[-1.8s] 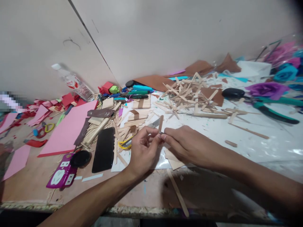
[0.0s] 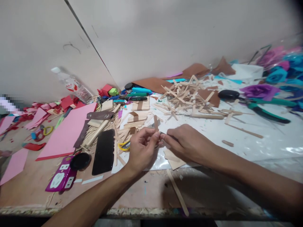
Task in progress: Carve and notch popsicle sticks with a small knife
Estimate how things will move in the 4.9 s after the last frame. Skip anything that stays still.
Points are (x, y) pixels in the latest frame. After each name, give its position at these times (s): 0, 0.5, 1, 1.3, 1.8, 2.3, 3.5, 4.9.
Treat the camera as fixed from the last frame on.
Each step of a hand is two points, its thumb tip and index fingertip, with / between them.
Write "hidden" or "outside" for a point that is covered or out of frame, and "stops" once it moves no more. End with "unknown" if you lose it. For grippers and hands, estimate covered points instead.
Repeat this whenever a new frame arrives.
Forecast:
short wooden popsicle stick: (156, 125) (157, 125) (159, 127) (159, 127) (161, 128) (162, 128) (160, 128) (163, 128)
left hand: (163, 133)/(160, 135) (163, 132)/(158, 132) (166, 134)/(161, 136) (165, 134)/(162, 136) (163, 139)/(164, 141) (163, 140)/(164, 142) (164, 138)/(163, 138) (165, 139)/(167, 138)
right hand: (164, 135)/(172, 145) (165, 135)/(171, 141) (166, 139)/(172, 145) (166, 139)/(173, 145) (166, 142)/(174, 150) (165, 140)/(174, 149) (166, 140)/(177, 147) (168, 139)/(177, 144)

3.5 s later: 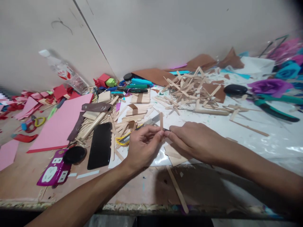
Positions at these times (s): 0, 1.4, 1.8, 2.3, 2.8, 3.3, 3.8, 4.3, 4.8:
left hand: (165, 133)/(164, 134) (166, 135)/(168, 133) (164, 133)/(166, 130) (164, 134)/(166, 134) (165, 134)/(166, 135) (164, 132)/(165, 134) (163, 132)/(162, 138) (163, 133)/(161, 140) (162, 133)/(161, 141)
right hand: (167, 135)/(178, 143) (169, 134)/(178, 140) (168, 136)/(176, 137) (170, 135)/(178, 139) (171, 135)/(179, 138) (172, 134)/(177, 136) (169, 132)/(168, 126) (167, 135)/(165, 129) (166, 135)/(165, 129)

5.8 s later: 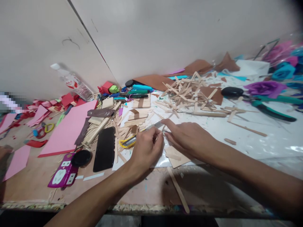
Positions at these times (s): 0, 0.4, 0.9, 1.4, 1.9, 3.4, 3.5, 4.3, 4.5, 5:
short wooden popsicle stick: (163, 129) (158, 123) (164, 124) stops
small metal knife blade: (166, 132) (169, 126) (166, 130) (166, 130) (166, 130) hidden hidden (167, 130) stops
left hand: (162, 134)/(162, 140) (160, 129)/(160, 132) (168, 134)/(167, 134) (167, 134)/(167, 137) (168, 133)/(168, 136) (165, 137)/(165, 142) (165, 137)/(166, 141) (162, 133)/(164, 138) (163, 134)/(165, 138) (163, 137)/(164, 142)
right hand: (168, 135)/(164, 125) (171, 128)/(173, 125) (170, 133)/(174, 133) (169, 134)/(175, 136) (170, 133)/(176, 136) (169, 134)/(172, 136) (170, 134)/(172, 136) (171, 133)/(177, 136) (171, 133)/(176, 137) (169, 135)/(174, 137)

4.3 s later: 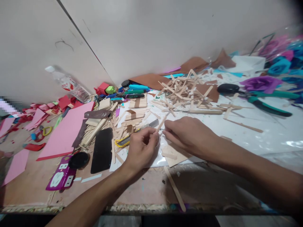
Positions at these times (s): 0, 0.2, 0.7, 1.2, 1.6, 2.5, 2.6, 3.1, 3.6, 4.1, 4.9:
short wooden popsicle stick: (160, 125) (161, 126) (160, 126) (160, 126) (159, 125) (158, 126) (158, 126) (159, 124) (158, 124) (158, 124) (153, 121)
small metal knife blade: (162, 130) (163, 130) (162, 131) hidden hidden hidden hidden hidden hidden hidden (166, 119)
left hand: (158, 133)/(160, 138) (159, 134)/(161, 137) (158, 137)/(160, 142) (160, 139)/(161, 141) (158, 139)/(160, 140) (157, 140)/(159, 142) (157, 139)/(159, 140) (156, 137)/(159, 139) (156, 133)/(156, 138) (154, 135)/(154, 142) (153, 127)/(155, 129)
right hand: (166, 133)/(172, 136) (166, 133)/(172, 136) (164, 135)/(170, 137) (163, 135)/(168, 139) (164, 134)/(166, 137) (163, 135)/(167, 138) (162, 134)/(167, 138) (163, 132)/(167, 136) (163, 132)/(166, 135) (163, 131)/(166, 133) (168, 122)/(171, 123)

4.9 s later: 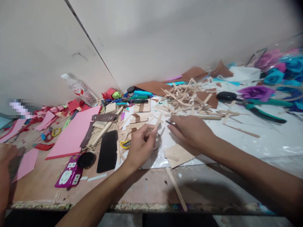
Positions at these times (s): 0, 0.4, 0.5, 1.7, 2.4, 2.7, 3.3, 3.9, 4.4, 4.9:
short wooden popsicle stick: (157, 124) (164, 125) (165, 125) (168, 130) (160, 125) (155, 124) (153, 123) (155, 123) stops
small metal knife blade: (169, 123) hidden hidden hidden (170, 128) (172, 122) (159, 127) stops
left hand: (158, 129)/(159, 132) (166, 133)/(162, 140) (166, 133)/(162, 140) (165, 143)/(165, 147) (161, 132)/(160, 132) (159, 130)/(155, 133) (159, 129)/(154, 133) (158, 134)/(156, 136) (159, 131)/(159, 131) (160, 131)/(159, 132)
right hand: (171, 126)/(174, 126) (163, 131)/(165, 136) (163, 132)/(165, 137) (163, 137)/(168, 141) (175, 126)/(178, 128) (174, 124)/(177, 126) (169, 132)/(163, 131) (172, 133)/(164, 130) (170, 133)/(165, 131) (168, 133)/(165, 133)

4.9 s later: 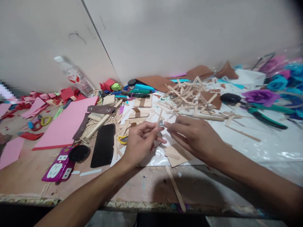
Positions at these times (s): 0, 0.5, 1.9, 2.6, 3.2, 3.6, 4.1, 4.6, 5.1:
short wooden popsicle stick: (159, 120) (159, 122) (159, 121) (159, 120) (160, 123) (160, 123) (164, 125) (163, 127) (167, 129)
small metal knife blade: (162, 124) (162, 123) (163, 125) (162, 124) (163, 126) (163, 125) (165, 130) (165, 130) (177, 111)
tan square sheet: (180, 154) (180, 154) (180, 154) (180, 154) (180, 154) (180, 154) (180, 154) (180, 154) (191, 158)
left hand: (163, 128)/(161, 129) (163, 127)/(159, 130) (164, 128)/(163, 130) (164, 129)/(163, 132) (166, 132)/(167, 131) (166, 132)/(167, 131) (163, 131)/(164, 134) (164, 132)/(164, 138) (167, 135)/(167, 139)
right hand: (171, 131)/(167, 131) (173, 130)/(167, 129) (172, 132)/(166, 131) (173, 133)/(167, 131) (178, 133)/(167, 130) (177, 134)/(167, 132) (172, 132)/(167, 134) (177, 134)/(174, 136) (183, 115)/(179, 116)

